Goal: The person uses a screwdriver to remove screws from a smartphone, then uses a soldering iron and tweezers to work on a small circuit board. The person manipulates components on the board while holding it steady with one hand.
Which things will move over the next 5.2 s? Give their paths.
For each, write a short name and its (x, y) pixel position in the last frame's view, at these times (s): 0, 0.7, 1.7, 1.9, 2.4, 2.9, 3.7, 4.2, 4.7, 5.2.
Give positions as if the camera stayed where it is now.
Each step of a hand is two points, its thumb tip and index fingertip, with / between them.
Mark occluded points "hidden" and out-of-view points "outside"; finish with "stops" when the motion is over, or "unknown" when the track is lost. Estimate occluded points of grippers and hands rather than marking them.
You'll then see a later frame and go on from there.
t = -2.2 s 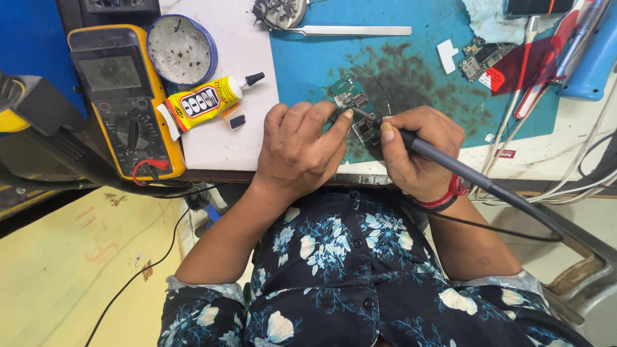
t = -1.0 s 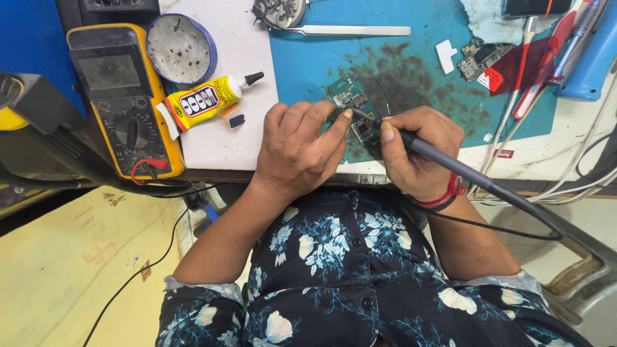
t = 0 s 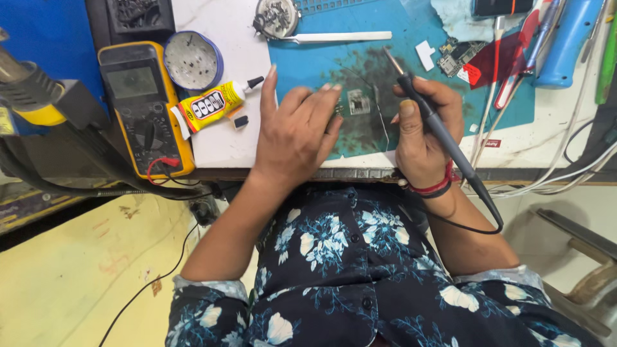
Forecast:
grey soldering iron: (436, 125) (431, 125) (415, 136) stops
left hand: (337, 119)/(335, 86) (339, 145)/(336, 113) (344, 136)/(339, 110) stops
right hand: (406, 105)/(419, 85) (401, 108)/(401, 100) (380, 118)/(386, 118) (380, 118)/(386, 118) (380, 119)/(384, 121) stops

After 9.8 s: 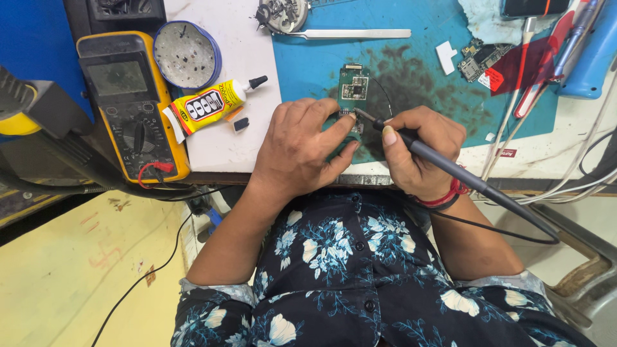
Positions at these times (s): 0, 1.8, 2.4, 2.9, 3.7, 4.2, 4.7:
grey soldering iron: (424, 151) (417, 166) (416, 165) (415, 166) (427, 164) (426, 154) (424, 157)
left hand: (353, 146)/(350, 118) (339, 127)/(340, 96) (339, 128)/(339, 96) (339, 127)/(338, 98) (338, 128)/(337, 101) outside outside
right hand: (387, 126)/(392, 126) (380, 131)/(391, 132) (378, 132)/(389, 133) (378, 133)/(388, 134) (389, 131)/(399, 123) (378, 140)/(394, 125) (377, 139)/(391, 128)

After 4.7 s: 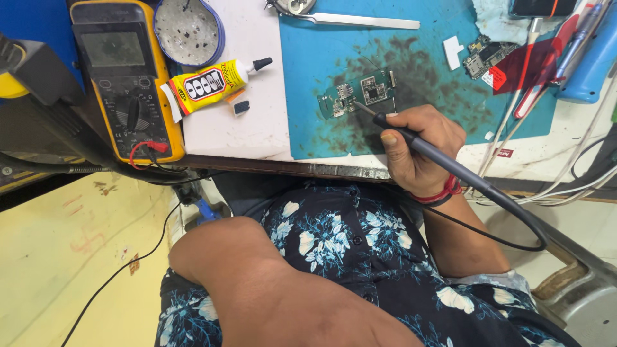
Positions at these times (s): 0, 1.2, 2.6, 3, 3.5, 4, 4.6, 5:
left hand: outside (341, 116)/(342, 79) stops

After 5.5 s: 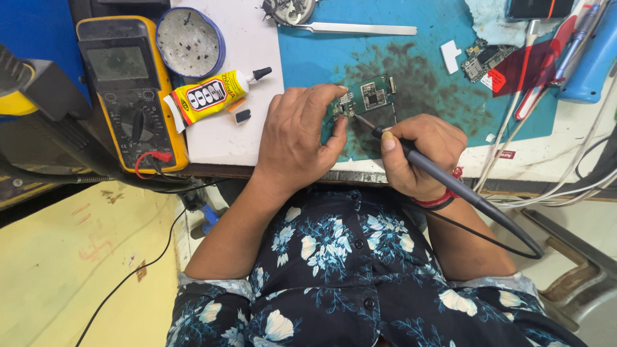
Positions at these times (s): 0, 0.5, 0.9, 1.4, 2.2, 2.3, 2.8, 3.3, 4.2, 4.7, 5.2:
grey soldering iron: (423, 163) (435, 158) (437, 155) (438, 164) (436, 163) (436, 163) (434, 163) (440, 159) (434, 160) stops
left hand: (342, 121)/(339, 90) (340, 122)/(339, 89) (334, 123)/(336, 92) (354, 140)/(361, 117) (355, 139)/(360, 115) (354, 139)/(359, 115) (355, 138)/(360, 114) (353, 135)/(358, 114) (362, 142)/(366, 87) stops
right hand: (386, 129)/(395, 134) (400, 128)/(405, 125) (398, 122)/(419, 105) (407, 133)/(414, 133) (404, 127)/(413, 133) (403, 126)/(413, 132) (401, 127)/(410, 133) (408, 125)/(423, 114) (399, 130)/(405, 127) stops

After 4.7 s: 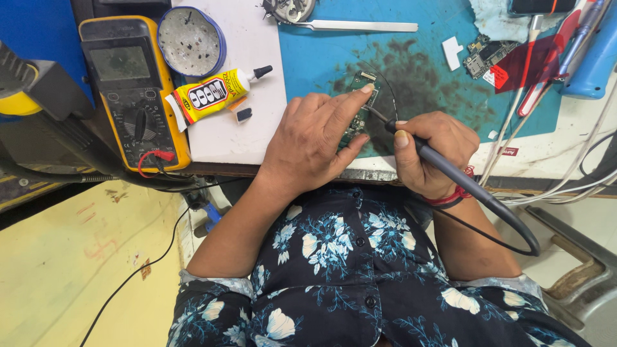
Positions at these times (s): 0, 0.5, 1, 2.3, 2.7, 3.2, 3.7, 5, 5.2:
grey soldering iron: (435, 159) (434, 159) (434, 159) (430, 160) (428, 159) (427, 160) (426, 162) (459, 149) (467, 148)
left hand: (364, 140)/(366, 84) (363, 139)/(366, 85) (363, 139)/(366, 85) (363, 139)/(366, 85) (363, 140)/(365, 85) (362, 140)/(365, 84) (364, 139)/(366, 84) (359, 135)/(359, 77) (347, 154)/(372, 80)
right hand: (399, 127)/(406, 128) (398, 128)/(406, 128) (400, 127)/(407, 127) (392, 129)/(403, 128) (391, 129)/(402, 127) (390, 131)/(401, 127) (388, 131)/(399, 127) (420, 121)/(438, 107) (427, 115)/(448, 104)

